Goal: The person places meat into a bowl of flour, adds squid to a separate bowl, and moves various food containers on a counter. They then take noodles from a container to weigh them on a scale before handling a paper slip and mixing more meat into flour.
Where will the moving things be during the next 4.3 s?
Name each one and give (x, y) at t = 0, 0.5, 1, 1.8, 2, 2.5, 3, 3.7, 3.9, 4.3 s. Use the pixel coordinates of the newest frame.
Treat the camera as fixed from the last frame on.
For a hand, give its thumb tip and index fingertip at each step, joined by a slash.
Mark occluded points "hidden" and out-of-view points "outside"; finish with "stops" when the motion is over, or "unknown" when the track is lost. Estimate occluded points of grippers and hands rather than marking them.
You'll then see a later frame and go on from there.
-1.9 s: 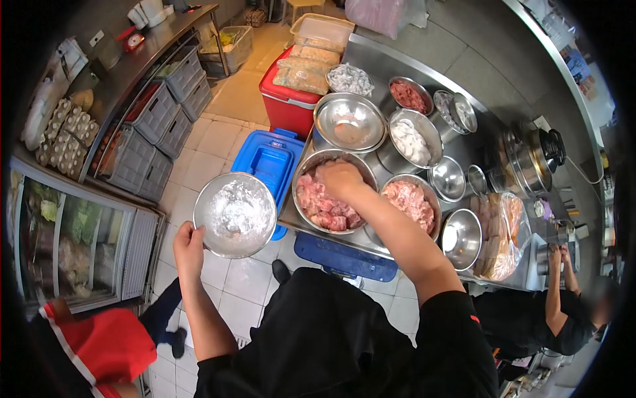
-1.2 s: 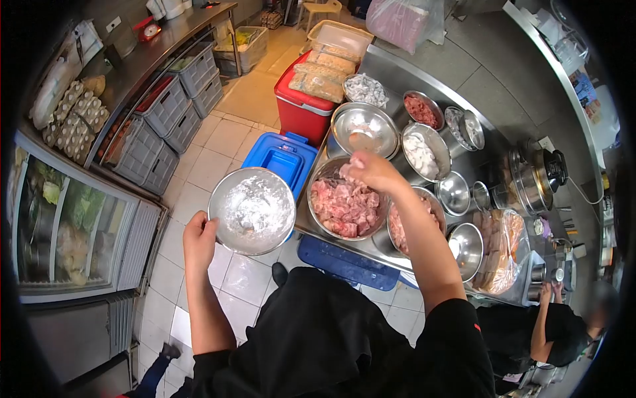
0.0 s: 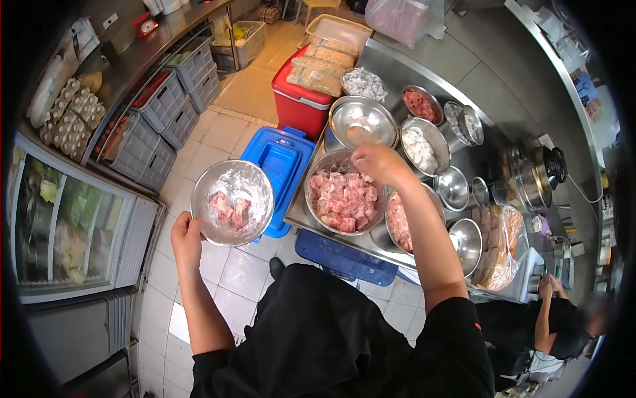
steel bowl of flour: (233, 203) (229, 199) (253, 187) (284, 185) (347, 186) (348, 173) (341, 145) (338, 135) (316, 133) (321, 136)
small steel bowl for squid: (452, 188) (452, 188) (452, 188) (452, 188) (452, 188) (452, 188) (473, 182) (350, 110) (325, 106) (333, 109)
raw meat pieces: (230, 210) (226, 207) (246, 193) (279, 191) (341, 190) (344, 179) (333, 150) hidden hidden hidden
raw meat pieces: hidden (353, 163) (245, 170) (287, 169) (355, 172) (355, 160) (346, 133) hidden hidden hidden
left hand: (197, 215)/(197, 225) (192, 211)/(191, 221) (214, 192)/(213, 200) (239, 181)/(234, 190) (309, 171)/(304, 180) (313, 159)/(308, 166) (305, 127)/(302, 134) (318, 105)/(312, 112) (294, 105)/(289, 110) (300, 105)/(294, 111)
right hand: (360, 164)/(356, 159) (349, 163)/(349, 163) (330, 169)/(322, 161) (367, 165)/(364, 153) (432, 149)/(434, 136) (467, 196)/(468, 195) (486, 189)/(488, 187) (422, 145)/(421, 141) (430, 141)/(430, 135) (418, 150)/(423, 154)

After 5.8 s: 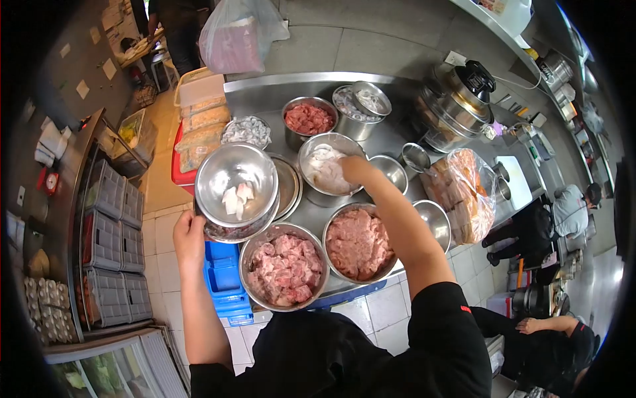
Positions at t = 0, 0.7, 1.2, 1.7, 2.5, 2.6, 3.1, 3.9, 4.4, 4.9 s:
steel bowl of flour: (238, 231) (251, 235) (245, 230) (239, 229) (272, 235) (274, 239) (304, 300) outside outside outside
small steel bowl for squid: (237, 184) (249, 185) (252, 182) (247, 181) (288, 187) (292, 190) (346, 258) outside outside outside
white squid pieces: (237, 199) (251, 202) (246, 198) (239, 197) (276, 203) (279, 206) (326, 269) outside outside outside
long squid strip: hidden (352, 142) (345, 142) (348, 143) (308, 121) (290, 126) (336, 283) outside outside outside
left hand: (200, 213)/(201, 222) (212, 215)/(212, 224) (205, 206)/(202, 216) (199, 204)/(196, 215) (232, 200)/(227, 209) (235, 201)/(229, 210) (287, 242)/(274, 245) outside outside outside/(359, 397)
right hand: (345, 168)/(344, 167) (355, 136)/(355, 126) (351, 139)/(349, 120) (354, 136)/(348, 131) (359, 84)/(349, 66) (344, 104)/(334, 83) (361, 283)/(351, 264) outside outside outside

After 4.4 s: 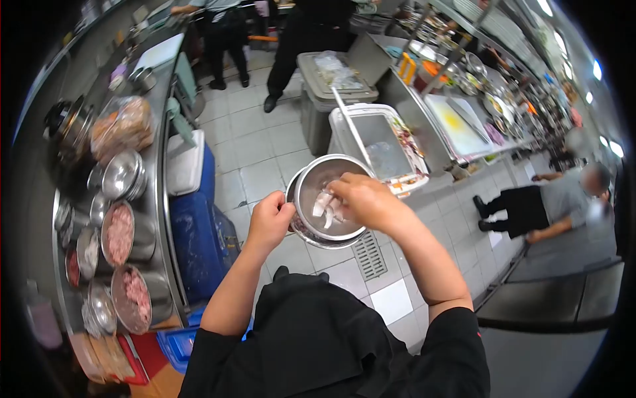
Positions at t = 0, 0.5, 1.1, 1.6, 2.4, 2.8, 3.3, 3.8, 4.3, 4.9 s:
steel bowl of flour: (318, 235) (255, 253) (260, 243) (315, 254) (297, 241) (289, 248) (248, 250) (218, 266) (243, 267) (210, 274)
small steel bowl for squid: (335, 198) (256, 211) (282, 206) (341, 223) (314, 204) (299, 208) (240, 216) (211, 253) (240, 252) (205, 264)
white squid pieces: (326, 207) (265, 218) (280, 214) (339, 229) (311, 211) (301, 217) (243, 223) (215, 253) (245, 253) hidden
long squid strip: (332, 199) (235, 188) (287, 214) (353, 228) (321, 206) (302, 209) (173, 192) (85, 248) (89, 243) (90, 244)
left hand: (289, 203)/(284, 211) (215, 231)/(213, 240) (236, 209)/(232, 217) (297, 216)/(291, 223) (271, 211)/(267, 218) (259, 219)/(256, 226) (211, 237)/(213, 243) (194, 264)/(194, 270) (216, 254)/(216, 257) (190, 266)/(189, 270)
right hand: (344, 199)/(335, 186) (247, 180)/(241, 172) (301, 219)/(290, 210) (358, 223)/(358, 223) (326, 206)/(319, 206) (304, 206)/(304, 202) (181, 186)/(176, 183) (87, 233)/(75, 227) (122, 214)/(121, 211) (95, 233)/(97, 231)

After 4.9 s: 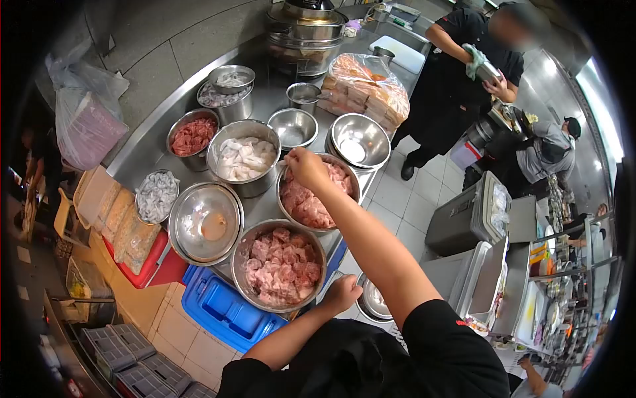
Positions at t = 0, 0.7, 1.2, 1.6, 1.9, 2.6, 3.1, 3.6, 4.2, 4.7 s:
steel bowl of flour: (375, 308) (373, 308) (373, 310) (390, 307) (414, 338) (472, 382) (496, 390) (529, 372) (541, 363) (548, 352)
small steel bowl for squid: (378, 298) (375, 297) (375, 301) (401, 294) (427, 333) (474, 391) outside (528, 378) (541, 368) (549, 357)
white squid pieces: hidden hidden hidden hidden (425, 334) (472, 390) (493, 396) (527, 377) (540, 366) (548, 356)
long squid strip: (282, 163) (273, 156) (269, 154) hidden hidden hidden hidden hidden hidden hidden
left hand: (358, 285)/(351, 285) (357, 285)/(350, 286) (359, 286)/(354, 285) (376, 288)/(371, 287) (410, 318)/(403, 317) (492, 363)/(488, 363) (526, 364)/(524, 362) (553, 326)/(553, 322) (557, 293)/(555, 290) (557, 303)/(554, 301)
right hand: (289, 155)/(291, 155) (274, 141)/(280, 139) (275, 149)/(275, 153) (333, 188)/(337, 176) (450, 325)/(456, 318) outside/(475, 397) outside (527, 384)/(527, 382) (541, 371)/(540, 371) (548, 361)/(547, 360)

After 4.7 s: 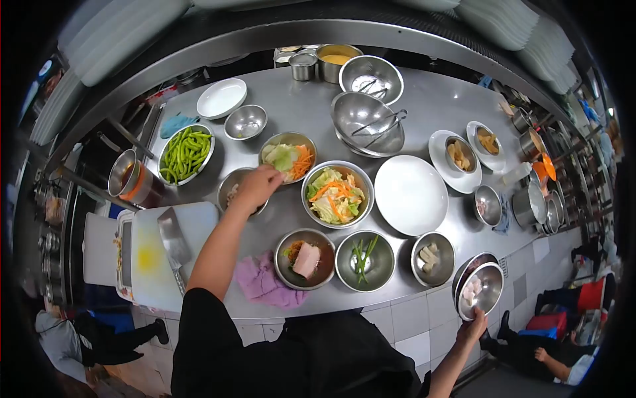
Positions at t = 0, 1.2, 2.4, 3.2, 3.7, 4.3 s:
steel bowl of flour: (470, 279) (480, 248) (478, 255) (478, 260) (485, 248) (481, 245)
small steel bowl for squid: (481, 291) (490, 259) (488, 264) (485, 270) (494, 260) (488, 245)
white squid pieces: (472, 290) (482, 264) (480, 270) (478, 273) (486, 262) (483, 247)
white oval dish: (222, 98) hidden (267, 128) (245, 104) (232, 91) (232, 91)
left hand: (282, 175)/(279, 175) (237, 116)/(228, 100) (256, 111)/(236, 98) (227, 108)/(232, 110) (287, 81)/(282, 88) (494, 160)/(484, 163)
right hand: (478, 307)/(481, 300) (491, 281)/(490, 281) (487, 286)/(486, 286) (483, 293)/(485, 290) (491, 279)/(491, 279) (508, 255)/(497, 257)

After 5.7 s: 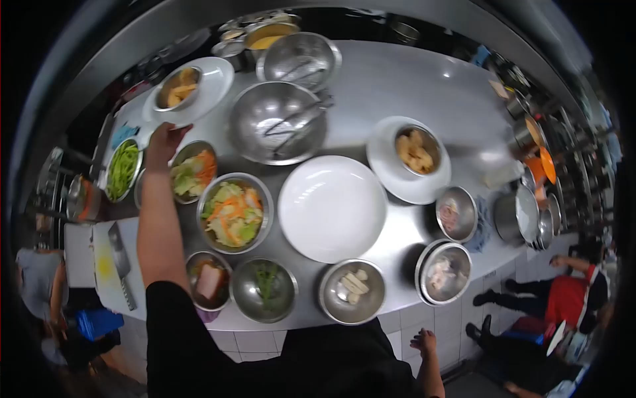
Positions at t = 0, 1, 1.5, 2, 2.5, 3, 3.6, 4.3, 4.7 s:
small steel bowl for squid: (445, 273) (445, 273) (445, 273) (445, 273) (445, 273) (445, 273) (445, 273) (446, 274) (468, 267)
white squid pieces: (440, 274) (440, 274) (440, 274) (440, 274) (440, 274) (440, 274) (440, 274) (438, 274) (458, 269)
white plate with bowl of fried strips: (186, 91) (192, 103) (195, 104) (188, 102) stops
white plate with bowl of fried chunks: (410, 157) (410, 157) (410, 157) (412, 157) (413, 143) stops
left hand: (172, 122)/(178, 120) (175, 131)/(178, 131) (197, 84)/(202, 85) (375, 143)/(370, 140) (374, 140)/(367, 133) (417, 151)/(400, 146) (369, 340)/(359, 348) (433, 265)/(428, 266) (455, 268)/(450, 277)
right hand: (422, 326)/(419, 329) (420, 338)/(417, 341) (422, 326)/(420, 329) (443, 306)/(440, 308) (463, 305)/(461, 308) (507, 285)/(503, 287) (492, 271)/(490, 268) (521, 262)/(517, 259) (510, 215)/(505, 206)

